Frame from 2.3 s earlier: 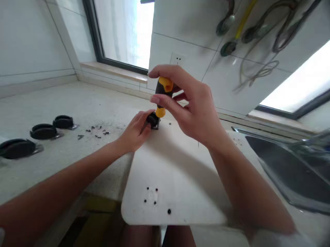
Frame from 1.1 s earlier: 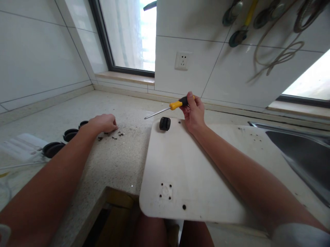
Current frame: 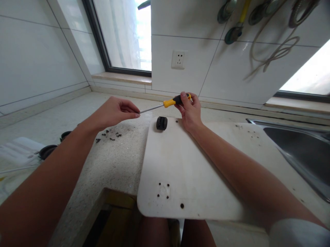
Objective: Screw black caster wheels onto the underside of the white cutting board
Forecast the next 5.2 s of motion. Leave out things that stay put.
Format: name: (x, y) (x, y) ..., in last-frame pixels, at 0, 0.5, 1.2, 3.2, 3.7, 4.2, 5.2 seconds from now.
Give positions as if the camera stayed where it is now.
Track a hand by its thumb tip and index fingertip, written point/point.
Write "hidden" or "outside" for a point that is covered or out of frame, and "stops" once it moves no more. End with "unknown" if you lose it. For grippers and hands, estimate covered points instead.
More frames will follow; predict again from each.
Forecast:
yellow and black screwdriver: (169, 104) (168, 104) (196, 84) (159, 111) (160, 115) (161, 114) (167, 112)
small dark screw: (139, 113) (139, 114) (158, 115) hidden hidden hidden hidden
left hand: (140, 116)/(138, 114) (141, 117)/(140, 113) (160, 122)/(161, 111) (154, 124)/(159, 118) stops
right hand: (183, 91)/(185, 96) (180, 91)/(181, 94) (235, 38)/(232, 45) (158, 116)/(158, 98) (149, 116)/(160, 93) (162, 123)/(155, 96) (162, 119)/(161, 93)

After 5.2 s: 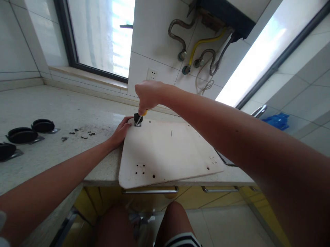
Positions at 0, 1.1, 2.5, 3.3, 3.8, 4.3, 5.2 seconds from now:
right hand: (141, 116)/(140, 99) (144, 117)/(145, 107) (141, 114)/(152, 110) (137, 118)/(145, 114) unknown

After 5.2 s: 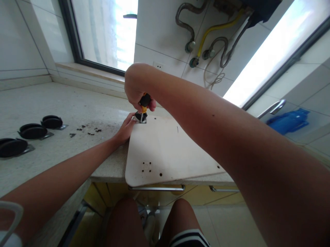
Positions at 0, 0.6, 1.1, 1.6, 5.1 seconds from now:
yellow and black screwdriver: (144, 108) (145, 108) (145, 108) hidden (147, 99)
black caster wheel: (141, 117) (141, 116) (141, 116) (140, 116) (164, 112)
left hand: (139, 117)/(140, 116) (138, 118)/(140, 116) (138, 118)/(140, 116) (136, 117)/(138, 116) (145, 113)/(142, 114)
right hand: (139, 112)/(143, 111) (139, 115)/(146, 110) (120, 114)/(127, 110) unknown

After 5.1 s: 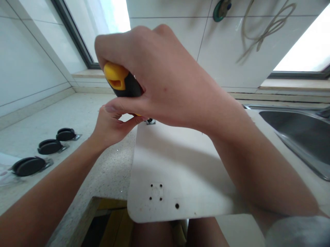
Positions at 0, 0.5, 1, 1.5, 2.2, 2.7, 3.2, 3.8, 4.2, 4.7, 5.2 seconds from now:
yellow and black screwdriver: (133, 93) (132, 96) (133, 93) (134, 89) (135, 94) (135, 94) (135, 90) (130, 75) (128, 77) (130, 79) (130, 81)
right hand: (113, 99)/(114, 86) (124, 100)/(112, 89) (123, 94)/(118, 88) (125, 84)/(125, 82) (125, 97)/(116, 89) (124, 102)/(114, 92) (123, 82)/(115, 65) (96, 40)/(104, 32) (100, 50)/(94, 41) (105, 53)/(95, 46) (105, 60)/(93, 49)

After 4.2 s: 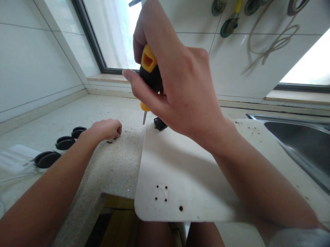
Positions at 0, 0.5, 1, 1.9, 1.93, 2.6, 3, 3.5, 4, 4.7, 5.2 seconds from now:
yellow and black screwdriver: (148, 90) (150, 92) (149, 92) (148, 90) (148, 89) (148, 90) (152, 85) (154, 83) (160, 76) (173, 70) (159, 73)
small dark screw: hidden hidden hidden (137, 112) (137, 112) (138, 111) (134, 103) (132, 99) (137, 100) (163, 96) (149, 95)
left hand: (117, 137)/(118, 136) (116, 130)/(114, 130) (122, 133)/(120, 134) (135, 113)/(136, 110) (135, 113)/(136, 110) (137, 114)/(137, 109) (132, 107)/(131, 101) (131, 103)/(131, 98) (143, 107)/(141, 99) (154, 128)/(157, 115) (161, 128)/(161, 112)
right hand: (133, 72)/(126, 62) (135, 73)/(127, 66) (133, 77)/(124, 67) (139, 65)/(147, 63) (138, 65)/(147, 63) (136, 64)/(149, 65) (147, 57)/(162, 58) (152, 48)/(172, 64) (159, 34)/(173, 44) (160, 31)/(162, 6) (156, 48)/(165, 17)

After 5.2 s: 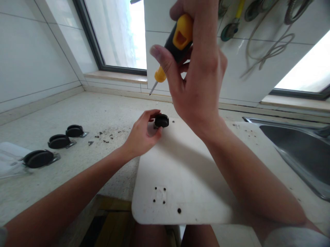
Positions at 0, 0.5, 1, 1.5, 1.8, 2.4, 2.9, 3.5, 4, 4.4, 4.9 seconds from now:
yellow and black screwdriver: (162, 72) (154, 74) (142, 87) (143, 90) (143, 94) (143, 97) (138, 98) stops
small dark screw: (151, 94) (144, 100) (139, 121) (142, 124) (139, 124) (138, 124) (134, 122) (135, 122) (139, 122) (137, 122) (135, 121)
left hand: (160, 128)/(161, 113) (174, 146)/(178, 122) (179, 148)/(181, 129) stops
right hand: (161, 46)/(172, 15) (148, 50)/(152, 13) (121, 56)/(134, 50) (126, 66)/(133, 59) (127, 71)/(134, 67) (126, 73)/(133, 64) (129, 73)/(122, 66) (133, 81)/(122, 69) (133, 74)/(133, 67) (136, 85)/(121, 71) (134, 87)/(118, 65)

